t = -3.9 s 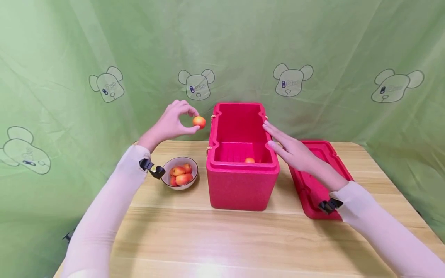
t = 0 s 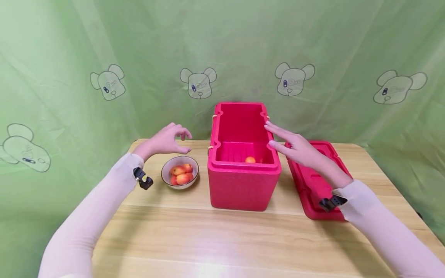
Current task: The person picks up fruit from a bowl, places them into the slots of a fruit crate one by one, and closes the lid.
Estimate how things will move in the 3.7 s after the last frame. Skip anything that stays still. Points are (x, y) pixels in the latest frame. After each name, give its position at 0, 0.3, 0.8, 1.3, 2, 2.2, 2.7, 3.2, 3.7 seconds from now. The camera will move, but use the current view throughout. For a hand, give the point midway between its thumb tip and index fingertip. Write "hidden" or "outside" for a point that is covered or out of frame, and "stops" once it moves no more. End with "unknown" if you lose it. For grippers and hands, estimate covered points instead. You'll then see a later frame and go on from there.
small orange-red fruit: (178, 170) (178, 170) (178, 170) (179, 169) (179, 169) (179, 169) (178, 161) (182, 146) (196, 127)
left hand: (202, 145) (198, 154) (191, 163) (191, 169) (191, 170) (190, 169) (190, 161) (194, 148) (207, 129)

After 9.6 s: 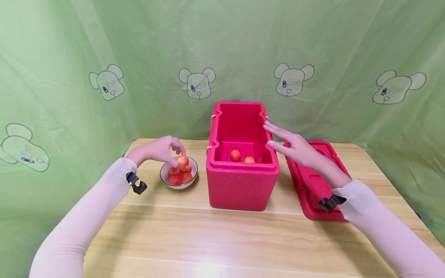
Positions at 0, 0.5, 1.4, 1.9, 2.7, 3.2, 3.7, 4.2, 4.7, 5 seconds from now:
oval orange-red fruit: (181, 161) (185, 144) (213, 119) (231, 114) (239, 121) (237, 123) hidden hidden hidden hidden
left hand: (192, 162) (197, 145) (225, 121) (242, 116) (250, 122) (248, 125) (246, 124) (238, 121) (216, 123) (206, 134)

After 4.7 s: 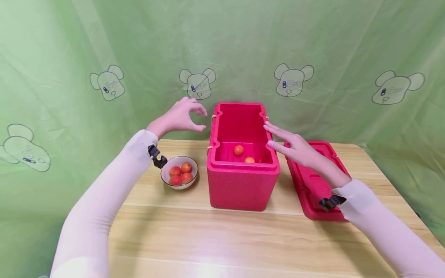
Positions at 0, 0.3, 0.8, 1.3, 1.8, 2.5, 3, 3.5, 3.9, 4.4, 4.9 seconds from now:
small orange-red fruit: (175, 171) (175, 171) (175, 171) (175, 171) (176, 171) (176, 171) (175, 169) (178, 165) (182, 150) (192, 119) (214, 104)
left hand: (217, 124) (206, 134) (192, 154) (188, 165) (188, 170) (186, 171) (186, 170) (188, 164) (193, 150) (202, 121) (225, 105)

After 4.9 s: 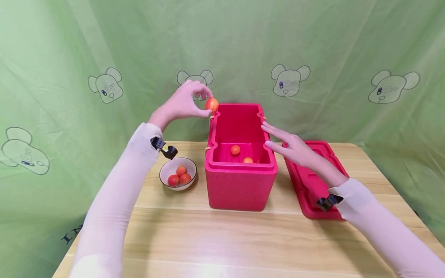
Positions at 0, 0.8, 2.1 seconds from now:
small orange-red fruit: (211, 105) (232, 121) (234, 160)
left hand: (222, 106) (243, 121) (230, 126)

